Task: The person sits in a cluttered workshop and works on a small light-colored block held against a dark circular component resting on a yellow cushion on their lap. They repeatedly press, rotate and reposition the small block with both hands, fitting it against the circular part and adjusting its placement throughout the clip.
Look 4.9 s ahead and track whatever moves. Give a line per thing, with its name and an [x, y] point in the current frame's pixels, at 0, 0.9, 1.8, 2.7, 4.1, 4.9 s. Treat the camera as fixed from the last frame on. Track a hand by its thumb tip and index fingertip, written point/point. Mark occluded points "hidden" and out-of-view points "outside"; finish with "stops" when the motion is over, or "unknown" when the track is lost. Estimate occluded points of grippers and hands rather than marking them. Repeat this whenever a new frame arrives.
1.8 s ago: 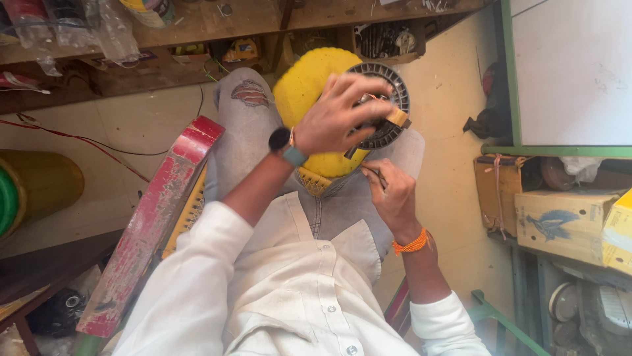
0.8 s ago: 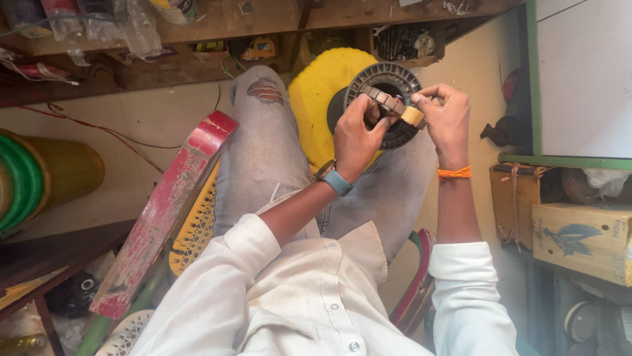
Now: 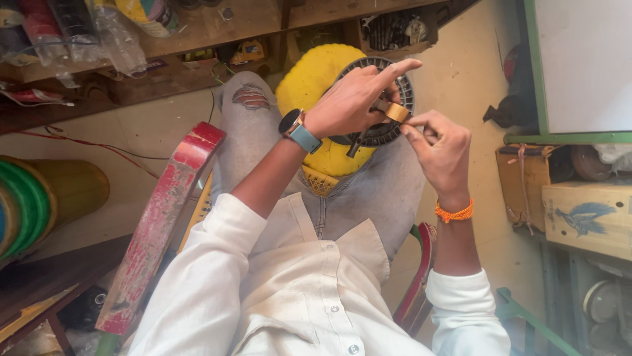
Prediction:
left hand: [384, 118]/[415, 59] [382, 144]/[382, 134] [387, 125]/[387, 110] [387, 121]/[412, 93] [384, 120]/[363, 126] [390, 118]/[413, 67]
right hand: [405, 129]/[410, 126] [400, 138]/[406, 135] [418, 92]/[423, 93] [410, 131]/[415, 125] [400, 89]/[406, 88] [417, 106]/[421, 110]

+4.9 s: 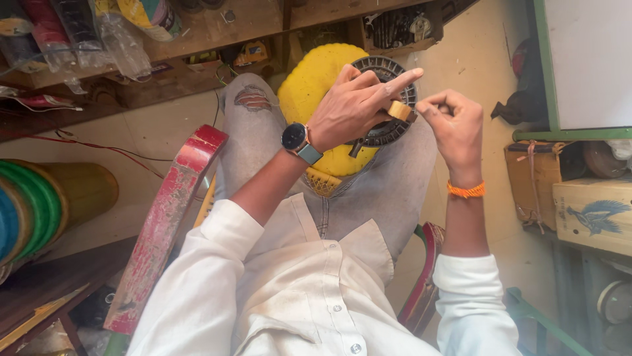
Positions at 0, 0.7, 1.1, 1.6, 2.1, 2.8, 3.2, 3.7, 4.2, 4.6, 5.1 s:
left hand: [393, 118]/[415, 66] [387, 141]/[401, 125] [389, 133]/[380, 109] [390, 132]/[369, 106] [382, 120]/[353, 81] [387, 113]/[387, 77] [389, 118]/[414, 52] [390, 119]/[411, 53] [387, 120]/[413, 76] [387, 119]/[415, 66] [387, 118]/[416, 74]
right hand: [420, 105]/[424, 109] [388, 148]/[394, 143] [430, 135]/[428, 127] [419, 102]/[424, 99] [411, 88]/[417, 85] [416, 90]/[420, 90] [436, 107]/[437, 107] [443, 105]/[443, 107] [401, 140]/[405, 140] [441, 114]/[443, 120] [425, 125]/[429, 129]

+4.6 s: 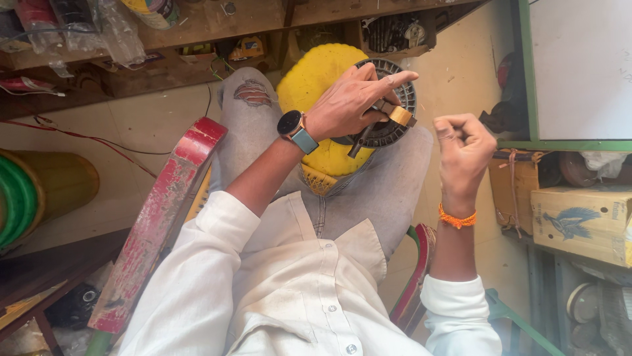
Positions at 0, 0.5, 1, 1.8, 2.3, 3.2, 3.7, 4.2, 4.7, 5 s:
thin dark winding needle: hidden hidden hidden [395, 171] hidden hidden hidden hidden [392, 153] [389, 150]
left hand: [383, 121]/[414, 71] [383, 121]/[414, 79] [382, 123]/[401, 105] [375, 155]/[393, 139] [385, 126]/[362, 105] [390, 133]/[393, 110] [388, 128]/[422, 71] [395, 123]/[411, 98] stops
right hand: [436, 119]/[438, 126] [420, 130]/[423, 134] [409, 140]/[413, 143] [373, 166]/[381, 163] [408, 111]/[411, 107] [409, 102]/[410, 101] [418, 124]/[421, 123] [401, 132]/[408, 131] [379, 139]/[379, 134] [377, 138]/[376, 133]

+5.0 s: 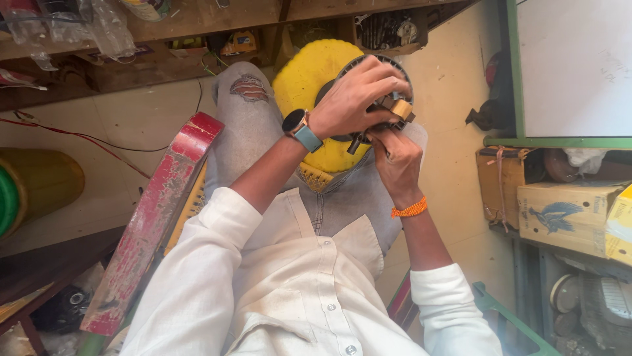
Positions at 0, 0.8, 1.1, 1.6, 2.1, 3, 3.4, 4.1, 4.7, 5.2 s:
segmented metal stator with tan taped block: [394, 105] [385, 99] [385, 103] [393, 111] [385, 110] [383, 105] [384, 106] [384, 101] [382, 104] [380, 112]
thin dark winding needle: [383, 147] hidden hidden hidden hidden [408, 158] [420, 159] hidden hidden hidden
left hand: [393, 119]/[403, 94] [382, 119]/[381, 116] [376, 118]/[371, 114] [387, 128]/[396, 99] [381, 121]/[413, 72] [383, 152]/[386, 142] [378, 157]/[375, 148] [374, 120]/[369, 114] [379, 124]/[377, 110] [376, 121]/[402, 84]
right hand: [371, 135]/[371, 130] [407, 96]/[409, 93] [401, 85]/[400, 83] [411, 101]/[412, 103] [406, 134]/[408, 132] [394, 153]/[396, 146] [402, 156]/[408, 154] [401, 81]/[405, 76] [409, 87]/[412, 87] [410, 131]/[411, 132]

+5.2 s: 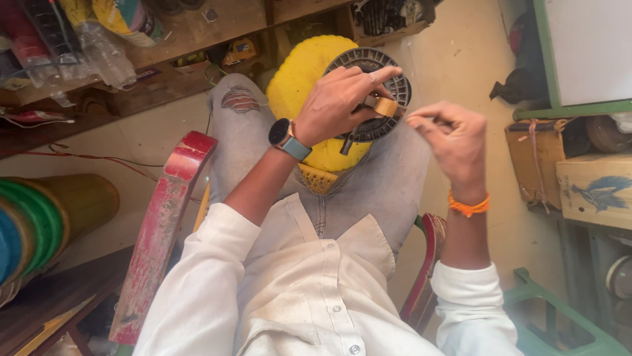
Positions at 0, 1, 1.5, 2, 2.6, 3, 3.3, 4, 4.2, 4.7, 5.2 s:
segmented metal stator with tan taped block: [378, 104] [380, 94] [382, 89] [382, 100] [385, 97] [381, 90] [383, 89] [381, 99] [379, 99] [384, 99] [384, 97]
thin dark winding needle: hidden hidden hidden hidden [375, 149] hidden hidden hidden hidden hidden [421, 128]
left hand: [377, 113]/[397, 72] [376, 120]/[373, 116] [376, 101]/[367, 99] [380, 108]/[407, 57] [368, 116]/[381, 105] [381, 122]/[378, 115] [375, 103]/[374, 99] [387, 106]/[402, 61] [379, 108]/[399, 54] [386, 108]/[405, 55] [383, 106]/[405, 60]
right hand: [413, 120]/[415, 120] [408, 97]/[416, 96] [408, 68]/[413, 66] [427, 100]/[430, 100] [362, 150]/[366, 140] [402, 109]/[409, 107] [404, 67]/[408, 64] [421, 99]/[425, 101] [411, 117]/[416, 118] [432, 94]/[433, 98] [398, 128]/[403, 124]

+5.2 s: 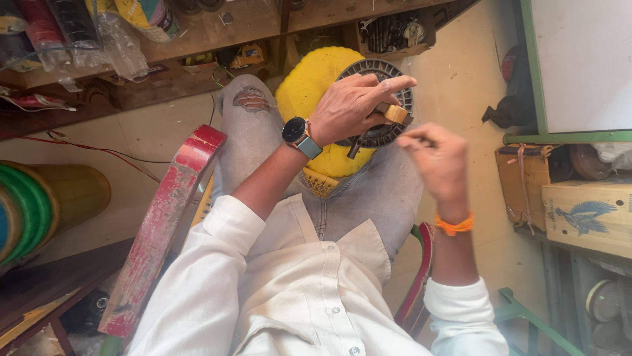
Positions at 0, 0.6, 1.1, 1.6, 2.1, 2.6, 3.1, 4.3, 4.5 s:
left hand: [387, 120]/[412, 77] [380, 143]/[380, 137] [384, 117]/[381, 112] [384, 113]/[364, 101] [380, 112]/[406, 67] [381, 115]/[412, 68] [380, 150]/[388, 138] [388, 123]/[358, 83] [387, 112]/[359, 75]
right hand: [400, 141]/[405, 137] [399, 146]/[403, 139] [403, 86]/[408, 85] [405, 90]/[411, 89] [419, 103]/[423, 104] [398, 128]/[402, 127] [384, 161]/[385, 157] [410, 92]/[412, 90] [404, 88]/[408, 88]

